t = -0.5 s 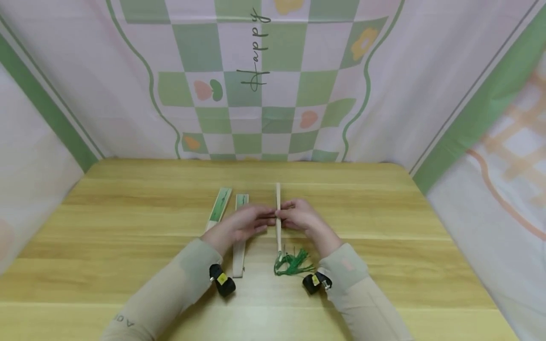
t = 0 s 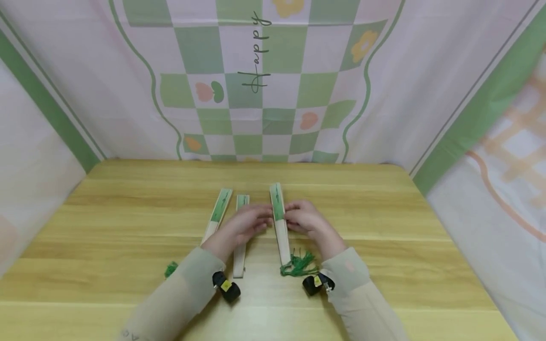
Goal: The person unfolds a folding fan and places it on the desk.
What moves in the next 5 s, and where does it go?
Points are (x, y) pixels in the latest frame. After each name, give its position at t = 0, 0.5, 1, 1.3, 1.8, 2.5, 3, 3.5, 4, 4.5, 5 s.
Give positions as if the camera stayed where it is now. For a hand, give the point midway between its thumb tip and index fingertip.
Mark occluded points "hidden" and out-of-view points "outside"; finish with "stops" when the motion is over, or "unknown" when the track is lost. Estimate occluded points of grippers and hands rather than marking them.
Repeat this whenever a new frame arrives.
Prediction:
green folding fan with tassel: (280, 222) (288, 212) (285, 212) (284, 214) (286, 216) (285, 220) (287, 216) (289, 211) (292, 207) (293, 202) (297, 201)
left hand: (284, 208) (288, 198) (292, 198) (291, 201) (292, 204) (292, 207) (290, 207) (288, 206) (286, 203) stops
right hand: (292, 214) (301, 204) (299, 204) (298, 206) (299, 207) (299, 211) (301, 211) (308, 208) (315, 202) (324, 200) (332, 199)

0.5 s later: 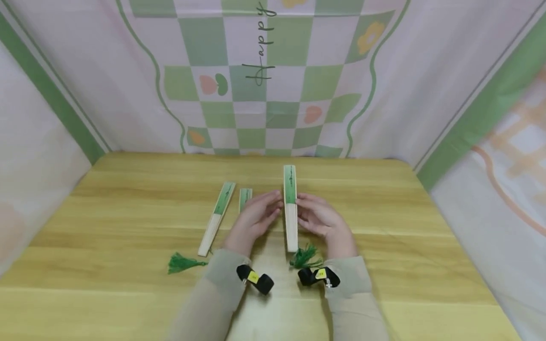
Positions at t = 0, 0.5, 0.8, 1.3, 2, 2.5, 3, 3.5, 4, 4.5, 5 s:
green folding fan with tassel: (291, 207) (288, 207) (287, 208) (289, 210) (288, 214) (290, 211) (292, 205) (295, 201) (296, 196) (300, 195) (303, 190)
right hand: (304, 199) (302, 198) (301, 200) (303, 201) (302, 206) (304, 206) (311, 202) (319, 197) (327, 195) (335, 194) (346, 193)

